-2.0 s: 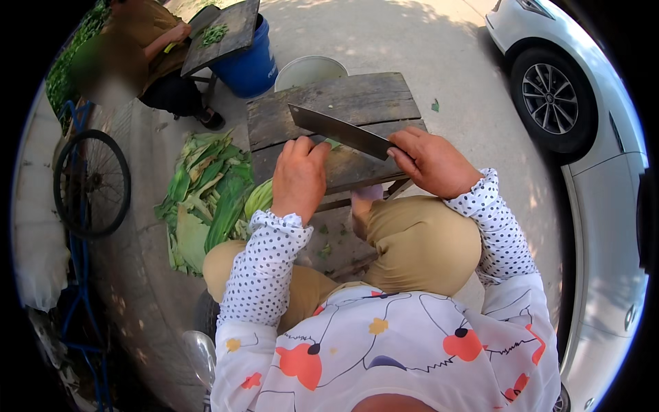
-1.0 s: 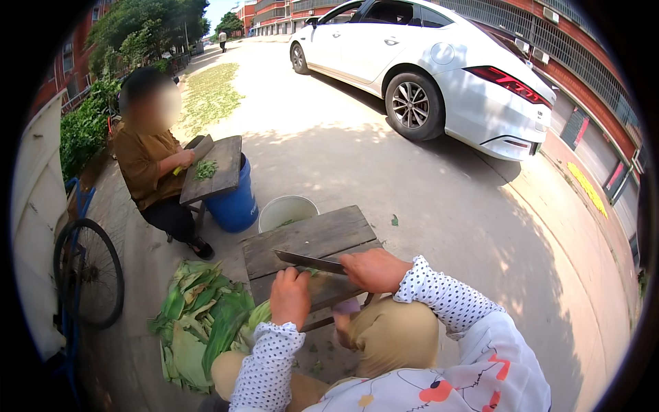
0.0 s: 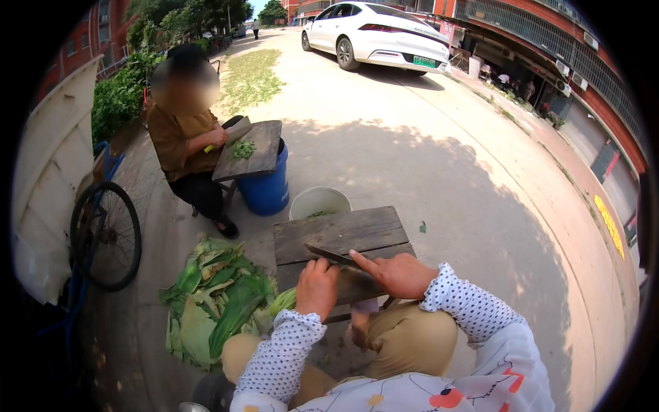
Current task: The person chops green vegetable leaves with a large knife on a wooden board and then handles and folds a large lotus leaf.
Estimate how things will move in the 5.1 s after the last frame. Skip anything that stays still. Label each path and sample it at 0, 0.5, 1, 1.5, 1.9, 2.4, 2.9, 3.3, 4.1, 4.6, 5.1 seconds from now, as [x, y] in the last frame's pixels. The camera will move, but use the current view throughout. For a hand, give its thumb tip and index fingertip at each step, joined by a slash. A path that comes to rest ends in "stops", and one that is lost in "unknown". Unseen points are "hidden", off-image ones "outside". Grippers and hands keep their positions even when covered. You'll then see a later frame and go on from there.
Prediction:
large steel cleaver: [336, 256] [336, 255] [317, 243] [331, 257] [316, 242] [331, 259] [319, 247] [322, 259] [324, 261] [320, 253] [301, 255]
left hand: [330, 278]/[338, 267] [332, 281]/[338, 269] [331, 279]/[337, 268] [332, 279]/[338, 268] [328, 276]/[334, 264] [328, 276]/[335, 267] [326, 277]/[333, 268] [326, 277]/[333, 269] [326, 282]/[330, 272] [325, 279]/[328, 271] [319, 282]/[324, 275]
right hand: [381, 280]/[355, 252] [379, 279]/[354, 249] [359, 269]/[337, 238] [377, 281]/[352, 252] [356, 265]/[334, 235] [380, 281]/[351, 251] [362, 269]/[337, 239] [371, 279]/[342, 251] [369, 285]/[343, 253] [363, 277]/[339, 244] [346, 284]/[322, 249]

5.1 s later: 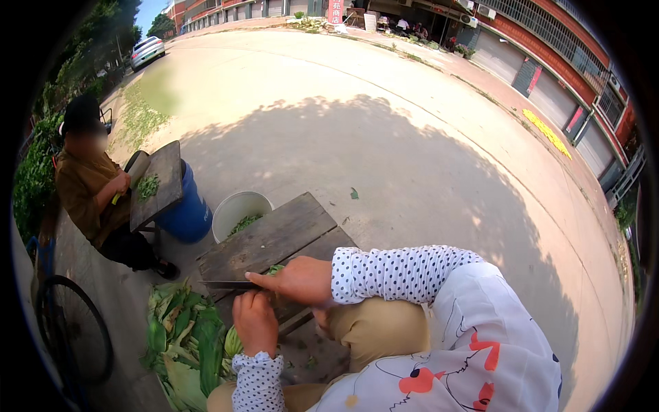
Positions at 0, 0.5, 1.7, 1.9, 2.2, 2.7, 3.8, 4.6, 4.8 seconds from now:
large steel cleaver: [233, 284] [246, 285] [237, 281] [243, 277] [257, 287] [240, 276] [252, 290] [259, 273] [260, 276]
right hand: [291, 294]/[250, 270] [305, 295]/[267, 273] [289, 284]/[249, 265] [298, 280]/[256, 260] [313, 287]/[269, 269] [293, 280]/[251, 259] [306, 291]/[262, 274] [312, 278]/[274, 256] [314, 281]/[275, 261]

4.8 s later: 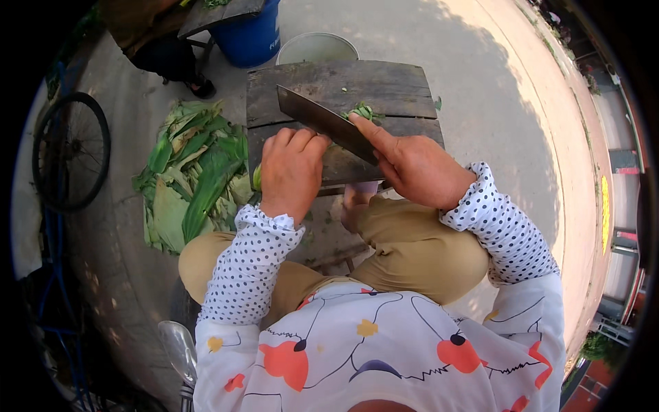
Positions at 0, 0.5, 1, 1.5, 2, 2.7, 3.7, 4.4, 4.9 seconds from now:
large steel cleaver: [325, 122] [313, 105] [299, 118] [310, 119] [281, 116] [315, 106] [313, 129] [311, 131] [305, 108]
rolled bunch of green leaves: [257, 176] [257, 175] [256, 177] [320, 145] [319, 144] [318, 141] [321, 153] [317, 148] [314, 145]
left hand: [318, 151]/[326, 142] [320, 149]/[325, 139] [319, 152]/[321, 143] [313, 150]/[316, 142] stops
right hand: [385, 162]/[356, 113] [367, 144]/[340, 97] [359, 152]/[326, 108] [368, 154]/[339, 106] [343, 158]/[309, 107] [373, 143]/[345, 90] [371, 163]/[341, 118] [372, 170]/[339, 120] [360, 144]/[334, 96]

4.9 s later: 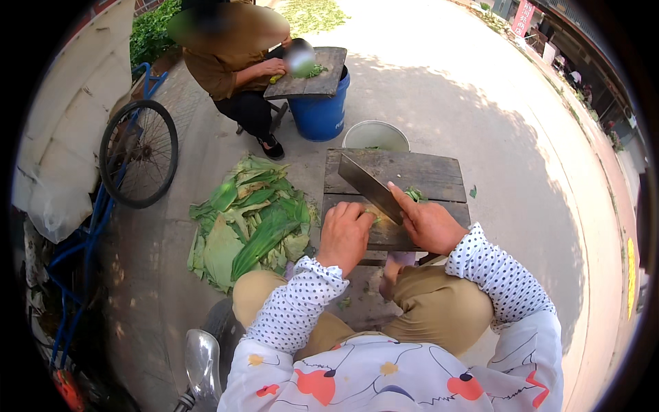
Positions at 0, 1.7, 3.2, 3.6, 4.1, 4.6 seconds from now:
large steel cleaver: [370, 187] [354, 194] [358, 204] [355, 193] [350, 200] [362, 206]
left hand: [366, 225]/[372, 217] [358, 228]/[359, 221] [357, 233]/[359, 226] [357, 228]/[360, 221] stops
right hand: [407, 220]/[393, 181] [395, 226]/[374, 187] [402, 237]/[379, 200] [398, 224]/[376, 185] [395, 236]/[373, 195] [407, 241]/[386, 200]

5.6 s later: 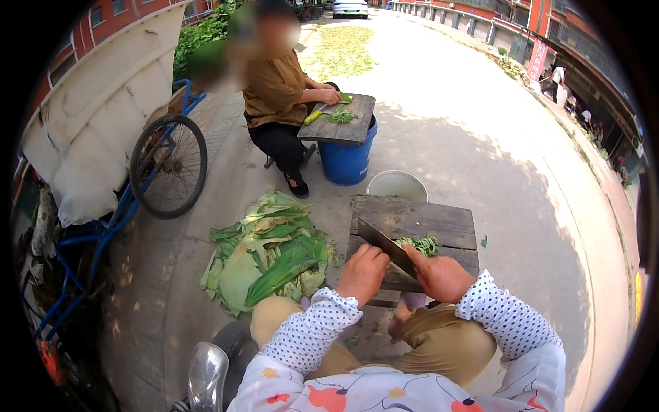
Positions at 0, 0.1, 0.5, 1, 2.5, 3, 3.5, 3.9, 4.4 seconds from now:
large steel cleaver: [386, 245] [385, 245] [373, 241] [382, 245] [379, 247] [378, 240] [365, 242] [379, 239] [368, 243]
right hand: [422, 277]/[408, 241] [421, 278]/[406, 243] [412, 276]/[396, 237] [419, 274]/[402, 239] [413, 278]/[400, 243] [415, 272]/[400, 235] [408, 275]/[391, 240] [415, 271]/[401, 235] [408, 277]/[391, 241]

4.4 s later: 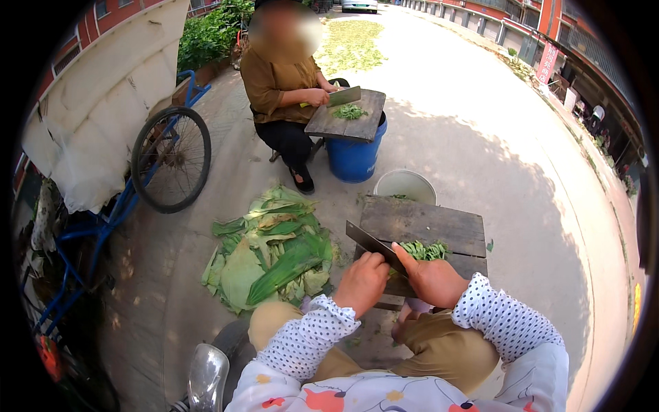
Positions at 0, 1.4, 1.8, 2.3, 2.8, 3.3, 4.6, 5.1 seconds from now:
large steel cleaver: [374, 245] [382, 252] [365, 245] [382, 253] [365, 240] [457, 213] [429, 237] [402, 222]
pile of chopped green leaves: [424, 250] [424, 250] [424, 250] [424, 250] [424, 250] [424, 250] [423, 247] [403, 240]
left hand: [384, 278]/[387, 268] [383, 275]/[382, 268] [384, 279]/[383, 271] [381, 275]/[381, 269] [380, 275]/[382, 270] [362, 274]/[361, 257] [427, 255]/[404, 227] [405, 235]/[399, 223]
right hand: [414, 282]/[399, 245] [418, 284]/[404, 247] [405, 279]/[390, 241] [416, 286]/[403, 247] [400, 274]/[385, 235] [473, 242]/[472, 216] [445, 264]/[440, 241] [413, 258]/[403, 238]

